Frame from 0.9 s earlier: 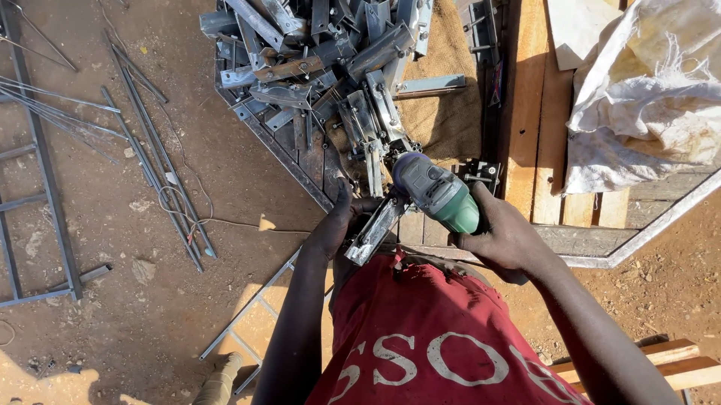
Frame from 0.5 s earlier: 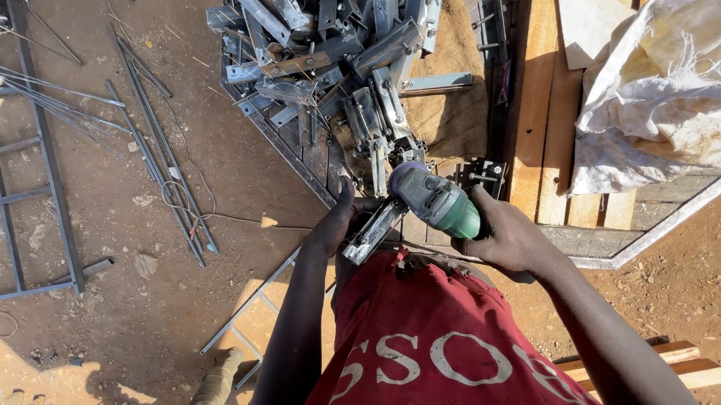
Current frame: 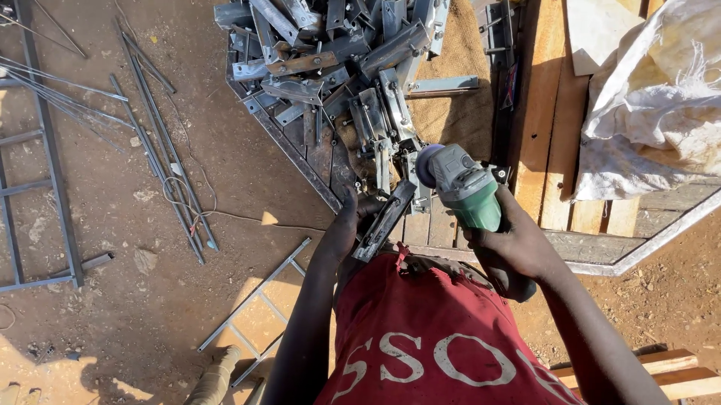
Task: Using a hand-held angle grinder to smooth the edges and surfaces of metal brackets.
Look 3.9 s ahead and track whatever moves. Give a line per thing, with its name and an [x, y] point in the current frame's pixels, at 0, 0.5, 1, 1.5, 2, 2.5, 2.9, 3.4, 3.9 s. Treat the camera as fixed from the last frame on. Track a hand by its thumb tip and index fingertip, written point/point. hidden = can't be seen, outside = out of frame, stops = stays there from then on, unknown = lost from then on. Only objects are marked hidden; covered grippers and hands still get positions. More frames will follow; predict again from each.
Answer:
green angle grinder: [471, 197] [447, 214] [429, 229] [500, 244] [530, 280] [511, 287] [521, 307] [523, 283] [481, 232]
metal bracket with bolts: [383, 222] [375, 188] [357, 159] [380, 194] [378, 164] stops
metal bracket with bolts: [476, 183] [476, 183] [476, 183] [476, 183] [485, 188] [441, 191] stops
metal bracket with bolts: [413, 177] [413, 177] [413, 177] [413, 177] [413, 177] [413, 177] [414, 166] [384, 184] [328, 196]
left hand: [349, 188]/[353, 177] [315, 193]/[354, 176] [301, 180]/[342, 156] [343, 173]/[367, 179] [464, 183]/[460, 180] [420, 188]/[416, 182] [426, 167]/[403, 176] [361, 179]/[360, 184] [290, 175]/[332, 161]
right hand: [460, 236]/[475, 203] [448, 254]/[459, 224] [427, 267]/[436, 232] [485, 277]/[516, 242] [507, 309]/[524, 297] [499, 316]/[519, 287] [511, 339]/[535, 312] [514, 319]/[525, 293] [483, 270]/[506, 232]

